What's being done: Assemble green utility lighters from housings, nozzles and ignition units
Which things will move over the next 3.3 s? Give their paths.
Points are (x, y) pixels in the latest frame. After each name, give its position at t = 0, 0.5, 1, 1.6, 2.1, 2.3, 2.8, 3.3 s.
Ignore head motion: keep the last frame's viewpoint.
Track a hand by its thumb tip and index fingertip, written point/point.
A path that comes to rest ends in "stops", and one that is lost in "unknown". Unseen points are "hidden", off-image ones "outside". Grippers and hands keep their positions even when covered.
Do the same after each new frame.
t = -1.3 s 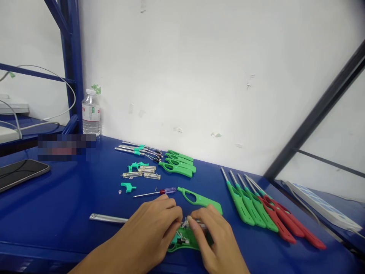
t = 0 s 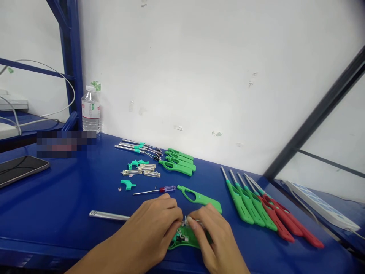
left hand: (177, 217)/(178, 233) (178, 218)/(179, 232) (177, 217)/(178, 231) (177, 239)/(179, 228) (171, 244)/(177, 236) (170, 243)/(177, 236) (167, 247)/(176, 232) (166, 244)/(174, 232)
right hand: (192, 219)/(188, 230) (192, 218)/(188, 231) (193, 217)/(190, 229) (190, 220)/(188, 218) (193, 228)/(189, 228) (193, 229)/(187, 229) stops

